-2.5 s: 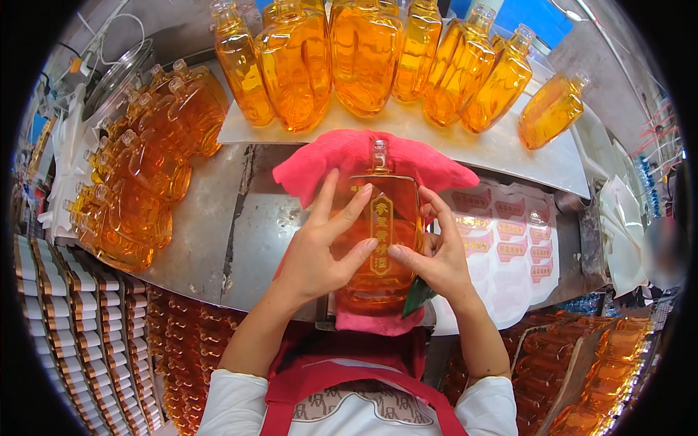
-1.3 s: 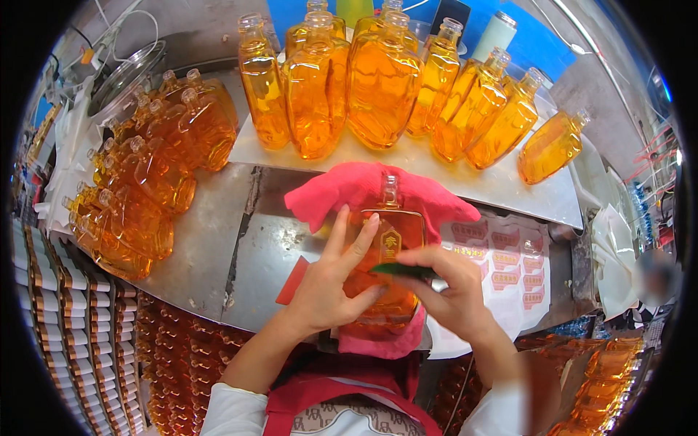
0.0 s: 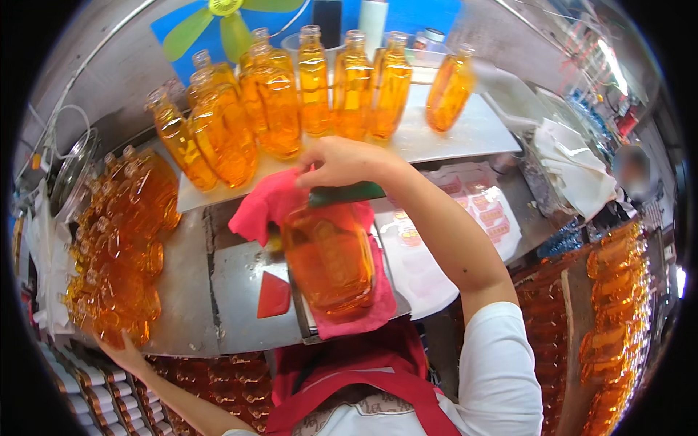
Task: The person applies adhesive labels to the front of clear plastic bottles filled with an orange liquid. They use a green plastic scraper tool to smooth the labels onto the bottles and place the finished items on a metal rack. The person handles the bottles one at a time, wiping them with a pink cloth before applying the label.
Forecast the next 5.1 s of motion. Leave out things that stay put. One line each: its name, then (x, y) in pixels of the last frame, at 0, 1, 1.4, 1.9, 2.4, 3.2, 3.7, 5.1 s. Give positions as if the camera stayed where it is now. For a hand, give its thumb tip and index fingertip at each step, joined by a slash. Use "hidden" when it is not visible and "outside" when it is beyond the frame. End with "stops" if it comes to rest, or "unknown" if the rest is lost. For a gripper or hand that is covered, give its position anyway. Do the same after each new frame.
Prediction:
orange bottle: (329, 256) (607, 330) hidden hidden hidden hidden hidden hidden
orange bottle: (112, 316) (169, 334) (304, 247) (315, 258) (321, 256) (328, 257) stops
green plastic scraper: (344, 194) (620, 311) (580, 290) (554, 290) (527, 289) hidden hidden (377, 295)
gold-lettered label: (497, 230) (497, 230) (497, 230) (493, 250) (505, 261) (328, 257) stops
left hand: (118, 328)/(95, 330) (147, 333)/(106, 318) (272, 240)/(257, 213) (286, 245)/(274, 226) (295, 244)/(280, 227) (313, 231)/(292, 217) (310, 228)/(291, 212) (332, 278)/(313, 227)
right hand: (300, 185)/(306, 180) (637, 289)/(634, 298) (592, 266)/(593, 262) (492, 279)/(490, 256) (511, 265)/(503, 263) (356, 276)/(334, 266) (367, 298)/(358, 277) (347, 265)/(359, 216)

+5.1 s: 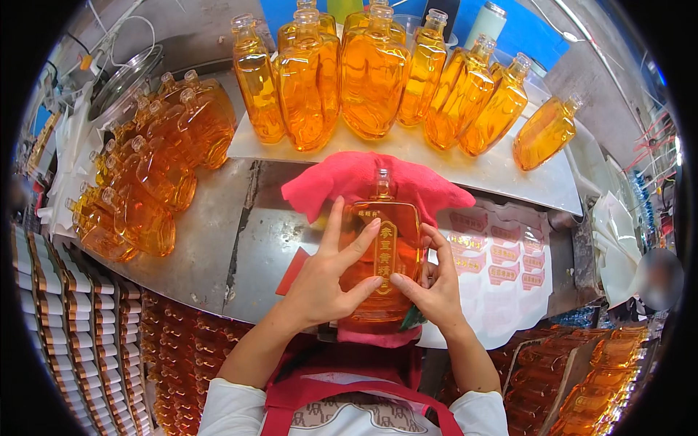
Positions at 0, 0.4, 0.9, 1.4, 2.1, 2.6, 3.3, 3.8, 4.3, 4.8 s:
orange bottle: (381, 259) (383, 257) (383, 261) (378, 259) (378, 259) (368, 261) (494, 409) outside outside hidden
orange bottle: (144, 222) (144, 222) (144, 222) (144, 222) (146, 219) (201, 245) (250, 220) (361, 231) (389, 245) (372, 245)
green plastic scraper: (412, 316) (446, 280) (390, 216) (390, 315) (420, 220) (385, 204) outside hidden hidden hidden
gold-lettered label: (385, 257) (386, 257) (386, 256) (384, 258) (384, 258) (374, 267) hidden hidden hidden hidden
left hand: (378, 285)/(379, 225) (380, 284)/(381, 225) (378, 285)/(362, 205) (272, 286)/(230, 225) (147, 216)/(115, 225) (199, 249)/(172, 232) (239, 242)/(208, 212) (333, 221)/(316, 170) (379, 223)/(361, 179) (363, 226)/(342, 188)
right hand: (395, 275)/(425, 228) (451, 270)/(454, 245) (393, 226)/(390, 203) (407, 311)/(407, 300) (420, 244)/(423, 231) (401, 189)/(403, 178) outside unknown

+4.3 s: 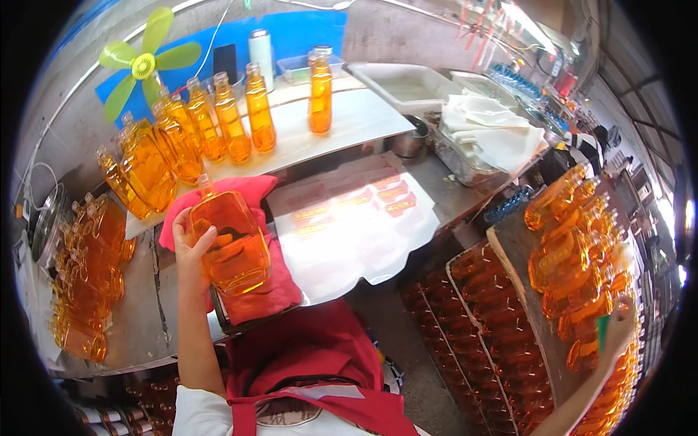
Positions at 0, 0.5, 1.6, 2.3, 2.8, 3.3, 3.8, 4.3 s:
green plastic scraper: (603, 330) hidden (429, 242) (439, 231) (431, 213) (432, 209) (390, 220) (247, 231)
gold-lettered label: (400, 205) (400, 205) (400, 205) (400, 205) (400, 205) (408, 196) (344, 173) (196, 237)
left hand: (210, 227)/(194, 208) (215, 240)/(196, 224) (259, 277)/(251, 262) (339, 306)/(336, 304) (345, 302)/(342, 296) (352, 309)/(346, 297) (230, 272)/(211, 252) (225, 264)/(189, 233)
right hand: (614, 306)/(615, 305) (377, 281)/(374, 253) (414, 224)/(426, 215) (433, 216)/(438, 213) (415, 202)/(433, 191) (420, 193)/(430, 193) (379, 190)/(380, 189) (213, 230)/(212, 219)

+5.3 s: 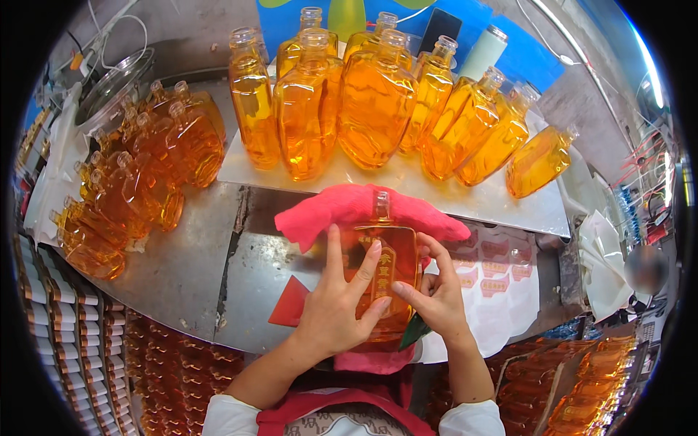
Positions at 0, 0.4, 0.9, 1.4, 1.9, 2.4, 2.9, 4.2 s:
green plastic scraper: (414, 330) (412, 336) (418, 334) (414, 336) (414, 336) (446, 304) (391, 224) (406, 346)
left hand: (385, 302)/(379, 242) (369, 297)/(379, 249) (371, 299)/(378, 247) (378, 307)/(382, 249) (380, 310)/(380, 250) (380, 306)/(382, 245) (380, 306)/(347, 225) (344, 275)/(331, 233)
right hand: (394, 287)/(422, 236) (393, 298)/(419, 241) (396, 297)/(419, 238) (393, 299)/(420, 242) (393, 299)/(420, 241) (445, 259)/(432, 258) (385, 236)/(385, 213) (420, 341)/(417, 334)

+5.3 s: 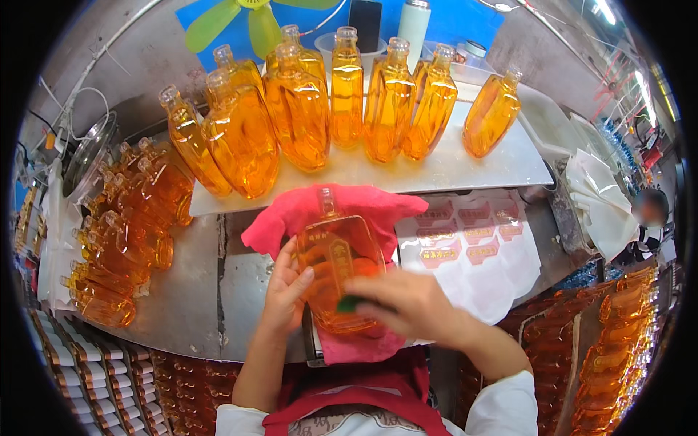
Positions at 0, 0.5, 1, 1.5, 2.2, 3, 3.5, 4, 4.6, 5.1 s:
orange bottle: (341, 270) (354, 289) (502, 391) (610, 362) hidden hidden hidden hidden hidden hidden
orange bottle: (430, 107) (430, 107) (430, 107) (430, 107) (423, 96) (344, 278) (342, 269) (344, 274) stops
green plastic scraper: (358, 303) (398, 259) (521, 409) (622, 344) (535, 361) hidden hidden hidden (388, 333) (386, 326)
gold-lettered label: (342, 265) (352, 292) hidden hidden hidden hidden hidden hidden hidden hidden
gold-lettered label: (482, 252) (482, 252) (482, 252) (482, 252) (482, 252) (464, 303) (428, 270) (348, 278) (347, 273) (344, 271)
left hand: (310, 270)/(301, 234) (318, 292)/(302, 238) (396, 380)/(411, 286) (406, 244)/(412, 217) (437, 119)/(407, 84) (319, 266)/(307, 230) (316, 254)/(301, 226) (333, 241)/(308, 222) (328, 244)/(300, 222) (346, 290)/(330, 240)
right hand: (360, 308)/(350, 290) (373, 225)/(370, 189) (527, 371)/(536, 360) (642, 314)/(640, 320) (535, 326)/(543, 306) (457, 336)/(465, 308) (432, 293)/(418, 277) (379, 293)/(345, 277) (374, 300)/(381, 265) (358, 288)/(380, 238)

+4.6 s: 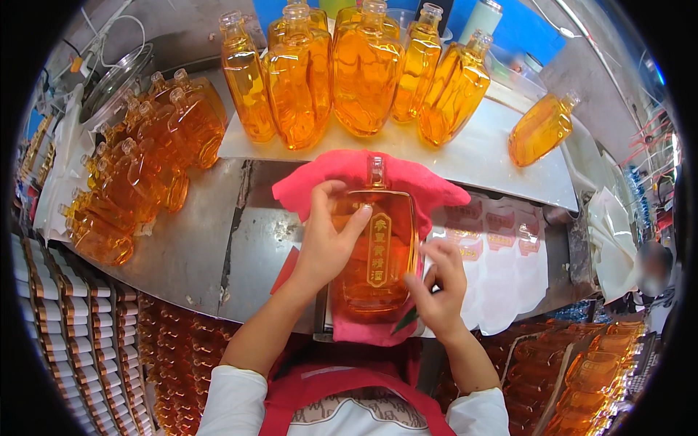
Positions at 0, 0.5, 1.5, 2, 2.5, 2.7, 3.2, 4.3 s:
green plastic scraper: (407, 319) (404, 312) (459, 288) (435, 279) (398, 185) (382, 196) (405, 281) (399, 336)
left hand: (366, 215)/(340, 186) (375, 267)/(372, 211) (377, 278)/(375, 215) (379, 279)/(373, 214) (379, 281)/(350, 200) (379, 280)/(337, 198) (342, 247)/(328, 205) (341, 232)/(336, 196)
right hand: (400, 283)/(416, 249) (385, 267)/(416, 221) (480, 233)/(445, 243) (440, 278)/(444, 242) (399, 197)/(400, 171) (386, 197)/(385, 174) (413, 285)/(419, 276) (413, 331)/(410, 322)

